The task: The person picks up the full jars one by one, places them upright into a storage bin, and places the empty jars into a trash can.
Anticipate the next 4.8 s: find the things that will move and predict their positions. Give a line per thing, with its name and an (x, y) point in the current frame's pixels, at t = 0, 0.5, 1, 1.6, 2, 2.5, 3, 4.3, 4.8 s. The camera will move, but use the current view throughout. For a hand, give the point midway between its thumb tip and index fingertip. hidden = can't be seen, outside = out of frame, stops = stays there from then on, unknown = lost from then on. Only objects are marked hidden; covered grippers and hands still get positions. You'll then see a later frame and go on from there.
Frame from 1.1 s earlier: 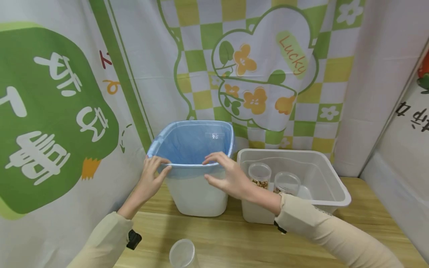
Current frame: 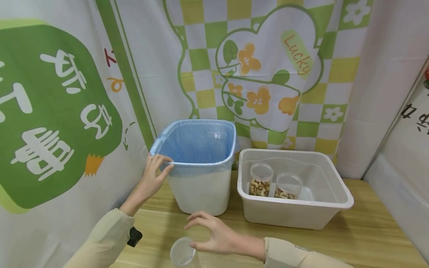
empty clear plastic jar: (186, 258) (186, 258) (186, 258) (184, 256) (185, 256) (192, 248) (197, 237) (219, 181) (219, 158)
right hand: (183, 233) (182, 241) (180, 247) (179, 250) (179, 251) (187, 234) (195, 220) (226, 165) (231, 141)

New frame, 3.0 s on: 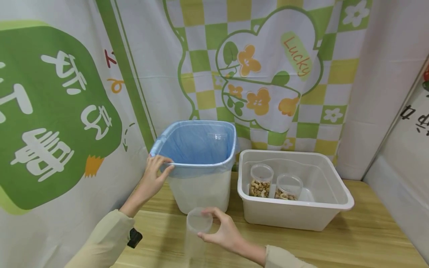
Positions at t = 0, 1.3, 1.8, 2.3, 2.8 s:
empty clear plastic jar: (197, 237) (220, 182) (219, 159) (215, 140) (211, 139)
right hand: (195, 220) (226, 166) (231, 142) (222, 123) (211, 123)

